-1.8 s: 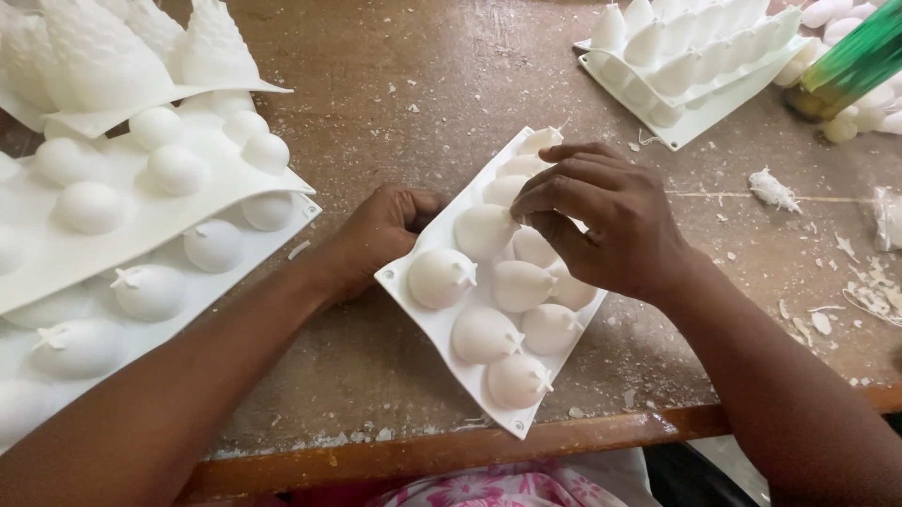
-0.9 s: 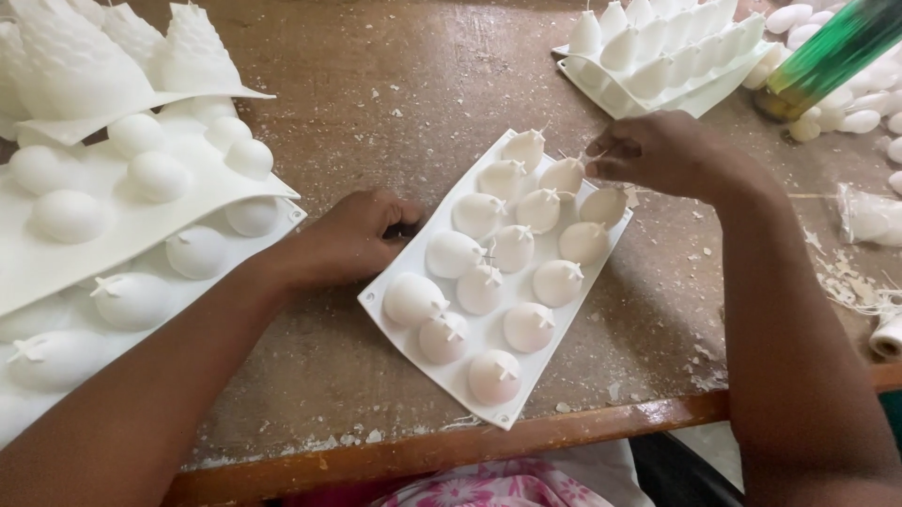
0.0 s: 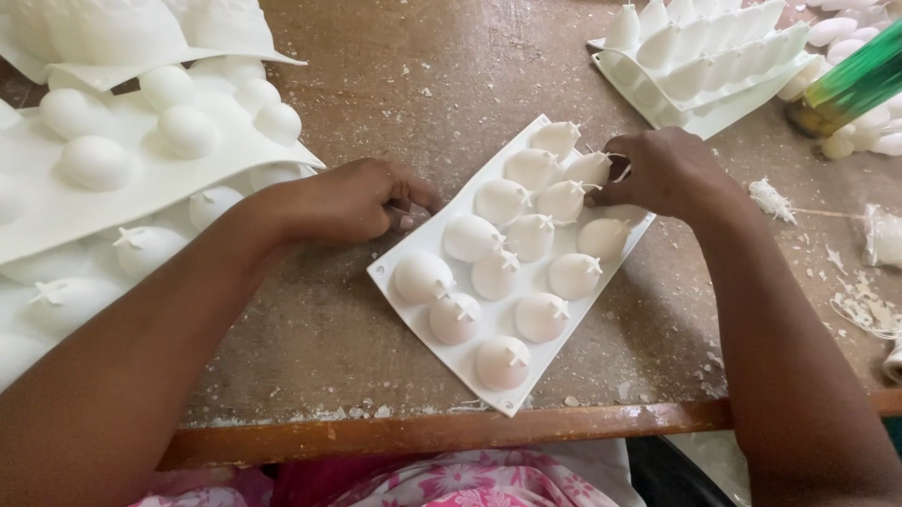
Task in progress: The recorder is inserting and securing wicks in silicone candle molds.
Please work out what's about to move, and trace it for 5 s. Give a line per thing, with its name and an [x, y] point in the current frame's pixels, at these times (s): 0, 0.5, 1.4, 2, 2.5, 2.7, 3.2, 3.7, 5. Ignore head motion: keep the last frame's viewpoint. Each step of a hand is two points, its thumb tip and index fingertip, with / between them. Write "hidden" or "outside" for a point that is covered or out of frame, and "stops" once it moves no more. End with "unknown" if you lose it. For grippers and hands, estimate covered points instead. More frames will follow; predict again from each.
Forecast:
white silicone egg-shaped candle mold: [513, 261] [515, 263] [513, 266] [513, 266] [513, 266] [513, 266] [513, 266] [513, 266] [523, 208]
long metal needle: hidden hidden [426, 132] [514, 191] [520, 143] [518, 150] [497, 163] [495, 171] [456, 143]
left hand: [387, 225]/[439, 210] [392, 226]/[445, 214] [375, 125]/[398, 129] [480, 193]/[482, 172] [449, 147]/[459, 129] [486, 176]/[488, 168] [486, 176]/[488, 171] [488, 180]/[494, 179] [458, 151]/[443, 138]
right hand: [593, 202]/[611, 175] [599, 187]/[614, 147] [564, 182]/[563, 179] [561, 199]/[563, 186] [606, 156]/[607, 133] [596, 162]/[598, 137] [559, 198]/[564, 192] [528, 231]/[532, 222] [514, 263]/[528, 249]

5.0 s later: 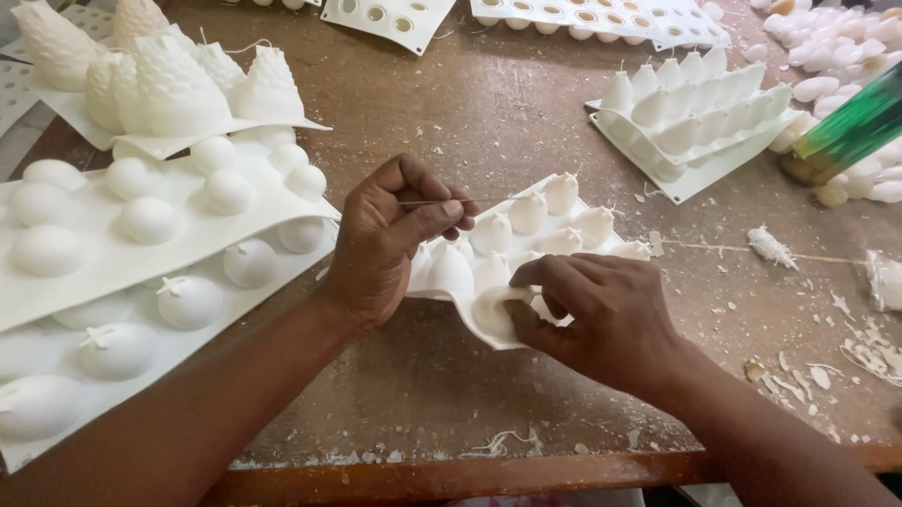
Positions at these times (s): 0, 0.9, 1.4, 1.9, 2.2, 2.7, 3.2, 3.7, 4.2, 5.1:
white silicone egg-shaped candle mold: [514, 256] [504, 276] stops
long metal needle: [451, 201] [522, 245] [525, 236] [522, 216] [528, 224] [538, 244] [559, 249] [553, 284] [551, 279] [580, 295]
small bunch of white wick strings: [500, 444] [500, 444] [500, 444] [500, 444] [473, 442] [568, 399] [583, 358] [571, 359] [811, 352] [811, 352]
left hand: [453, 208]/[439, 197] [503, 266]/[498, 257] [499, 263]/[499, 253] [507, 244]/[497, 243] [511, 248]/[500, 250] [530, 270]/[525, 241] [536, 287]/[551, 285] [551, 349]/[544, 329] [540, 326]/[523, 325] [557, 352]/[559, 338]
right hand: [509, 306]/[522, 292] [556, 237]/[557, 234] [640, 176]/[627, 183] [579, 400]/[581, 394] [528, 429]/[532, 415] [593, 368]/[599, 362] [610, 344]/[606, 333] [565, 349]/[570, 343] [656, 329]/[658, 317] [602, 343]/[592, 343]

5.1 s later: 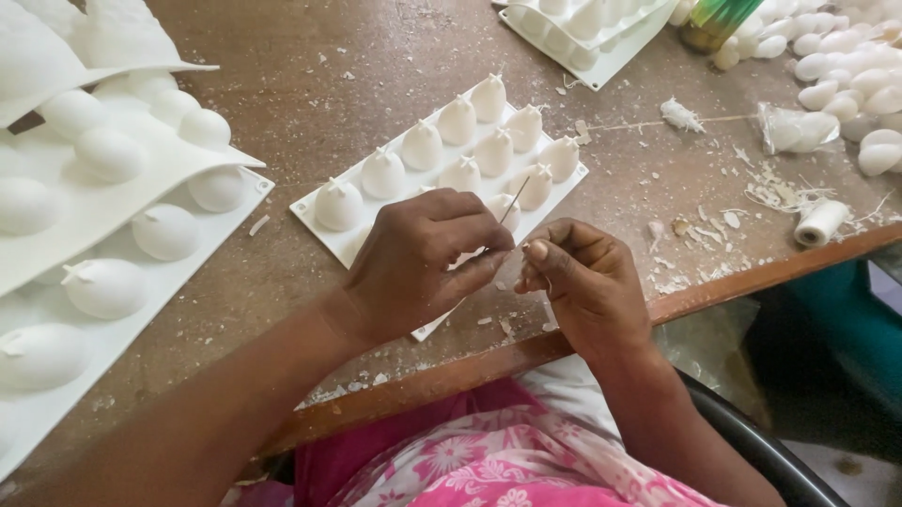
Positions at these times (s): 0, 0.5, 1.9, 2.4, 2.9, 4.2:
single white wick string: [527, 253] [512, 245] [515, 275] [501, 273] [517, 278] [504, 279]
left hand: [500, 262]/[500, 248] [512, 248]/[510, 229] [501, 247]/[501, 229] stops
right hand: [542, 247]/[533, 248] [528, 251]/[519, 251] [522, 247]/[507, 251] [514, 253]/[508, 253] stops

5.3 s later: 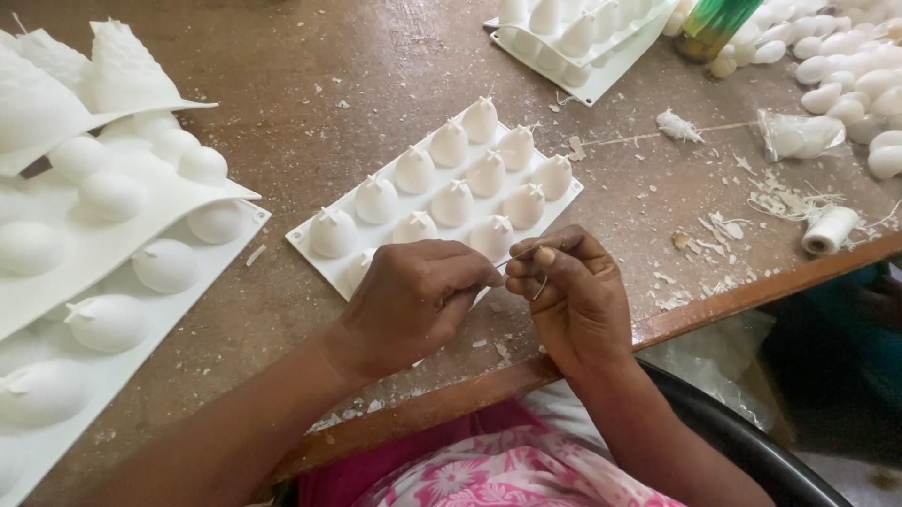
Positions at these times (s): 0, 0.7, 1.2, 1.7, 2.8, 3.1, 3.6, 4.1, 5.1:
long metal needle: [507, 261] [509, 261] [510, 260] [511, 258] [512, 256] [512, 258] [514, 259] [512, 263] [490, 292]
single white wick string: [540, 286] [538, 288] [537, 287] [536, 284] [532, 284] [531, 284] [522, 283] [498, 278] [511, 281]
left hand: [482, 286]/[493, 281] [484, 286]/[490, 284] [485, 288]/[488, 284] [484, 286]/[491, 283] [478, 280]/[484, 278] [477, 280]/[482, 278] [474, 277]/[485, 270] [491, 283]/[487, 261] [504, 272]/[492, 260]
right hand: [548, 251]/[550, 249] [545, 252]/[550, 248] [544, 252]/[547, 251] [543, 252]/[545, 249] [545, 254]/[537, 242] [545, 254]/[538, 243] [538, 257]/[535, 244] [537, 259]/[546, 231] [507, 282]/[531, 241]

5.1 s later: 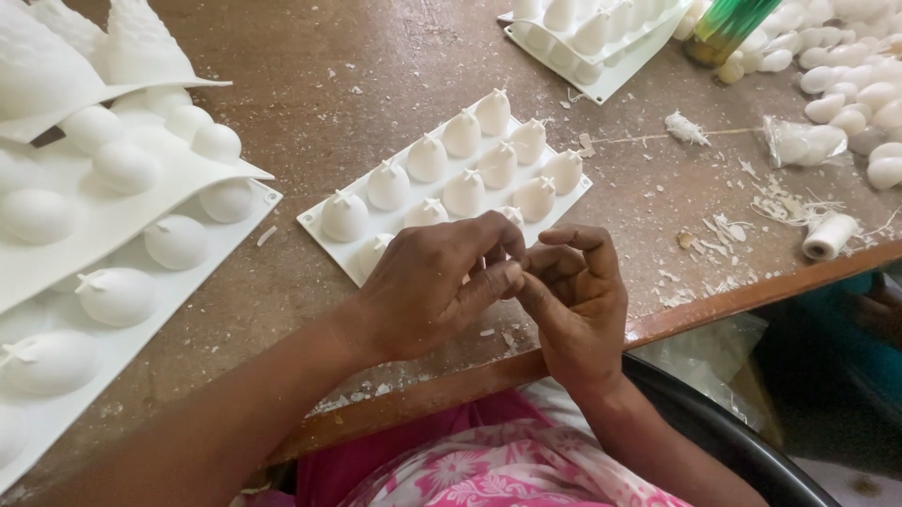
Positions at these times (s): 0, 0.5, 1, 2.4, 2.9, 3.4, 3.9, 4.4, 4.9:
white silicone egg-shaped candle mold: [448, 201] [448, 201] [448, 201] [448, 201] [448, 201] [448, 201] [430, 229] stops
long metal needle: [501, 286] [490, 300] [511, 285] [462, 168] [431, 162] [401, 156] [424, 199] stops
single white wick string: [523, 275] [530, 277] [566, 260] hidden [434, 126] [450, 112] [453, 145] [450, 155] [451, 156]
left hand: [519, 266]/[507, 253] [502, 247]/[488, 245] [417, 162]/[409, 153] [449, 210]/[450, 196] [425, 188]/[427, 174] [369, 201]/[351, 167] [420, 247]/[403, 208] stops
right hand: [519, 277]/[545, 237] [524, 277]/[550, 244] [558, 250]/[557, 237] [547, 157]/[546, 99] [441, 152]/[435, 148] [443, 112]/[442, 114] [446, 148]/[448, 148] stops

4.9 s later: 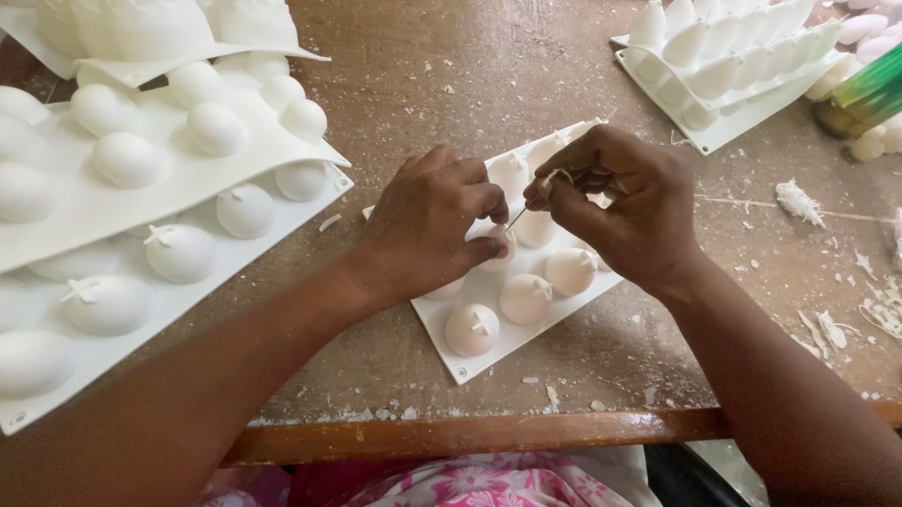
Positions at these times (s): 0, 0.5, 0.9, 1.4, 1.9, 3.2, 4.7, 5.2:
white silicone egg-shaped candle mold: [513, 242] [513, 240] [508, 242] [550, 240] [545, 228] [529, 197] [515, 207] [512, 212]
single white wick string: [557, 176] [530, 216] [528, 217] [588, 195] hidden [536, 171] [503, 195] hidden
left hand: [502, 253]/[489, 223] [492, 223]/[476, 182] [464, 188]/[405, 197] [445, 128]/[468, 177] [479, 213]/[454, 216] [481, 196]/[472, 146] [450, 213]/[453, 144] [434, 222]/[418, 188]
right hand: [553, 172]/[553, 174] [531, 221]/[532, 218] [529, 221]/[529, 212] [562, 211]/[569, 203] [556, 199]/[557, 193] [541, 181]/[543, 179] [611, 194]/[616, 174] [614, 189]/[612, 165]

